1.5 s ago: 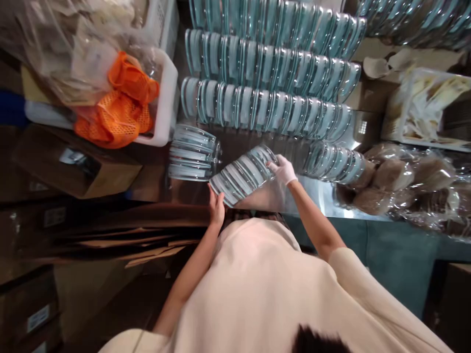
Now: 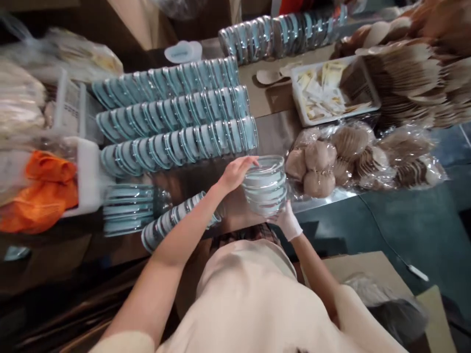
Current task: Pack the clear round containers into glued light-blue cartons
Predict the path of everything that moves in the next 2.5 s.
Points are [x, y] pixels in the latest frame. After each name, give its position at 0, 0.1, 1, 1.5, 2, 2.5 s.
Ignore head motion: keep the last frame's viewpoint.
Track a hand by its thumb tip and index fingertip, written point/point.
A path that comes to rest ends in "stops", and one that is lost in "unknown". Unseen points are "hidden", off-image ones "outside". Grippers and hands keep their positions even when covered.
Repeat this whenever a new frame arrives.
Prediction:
stack of clear round containers: [131, 209] [131, 209] [131, 209] [123, 205] [130, 188] [278, 180]
stack of clear round containers: [168, 226] [168, 226] [169, 227] [151, 235] stops
short stack of clear round containers: [197, 206] [197, 206] [206, 209] [190, 218] stops
stack of clear round containers: [265, 185] [258, 193] [225, 197] [194, 209] [194, 209] [225, 205]
left hand: [254, 165]/[259, 169] [265, 162]/[264, 171] [210, 227]/[196, 203] [126, 220]/[109, 224] [103, 208]/[106, 206] [266, 196]/[256, 182]

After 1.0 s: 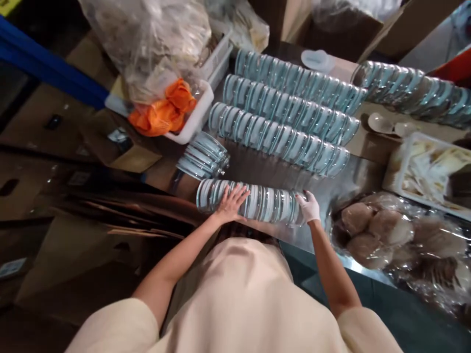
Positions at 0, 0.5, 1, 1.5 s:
stack of clear round containers: [204, 157] [199, 155] [212, 146] [336, 224]
stack of clear round containers: [223, 197] [209, 195] stops
short stack of clear round containers: [254, 202] [240, 201] stops
stack of clear round containers: [283, 207] [257, 200] [257, 200] [270, 209]
left hand: [246, 218]/[248, 191] [202, 171]/[184, 164] [195, 152]/[192, 149] [323, 233]/[315, 213]
right hand: [296, 194]/[302, 191] [270, 170]/[277, 167] [224, 146]/[232, 145] unknown

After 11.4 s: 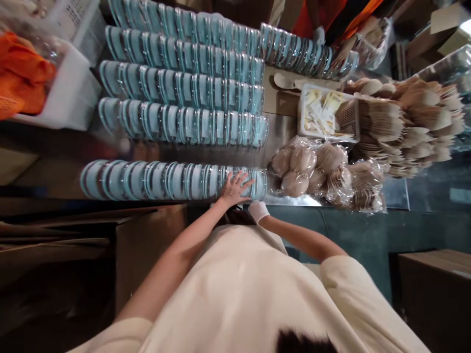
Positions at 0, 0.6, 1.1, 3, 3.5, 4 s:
long row of clear round containers: [174, 181] [178, 180] [178, 181] [178, 178] [176, 178] [182, 176]
left hand: [250, 197]/[254, 180] [241, 191]/[243, 179] [240, 187]/[245, 177] [213, 185]/[218, 172] [197, 185]/[201, 173] [199, 181]/[203, 170]
right hand: [246, 213]/[250, 207] [246, 170]/[245, 168] [236, 214]/[238, 208] unknown

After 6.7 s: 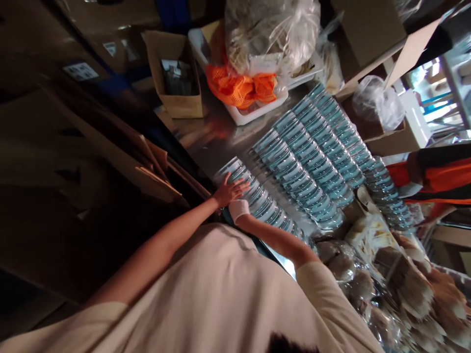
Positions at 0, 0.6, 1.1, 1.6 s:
left hand: [240, 193]/[251, 189] [236, 187]/[245, 181] [237, 178]/[247, 176] [238, 177]/[234, 164]

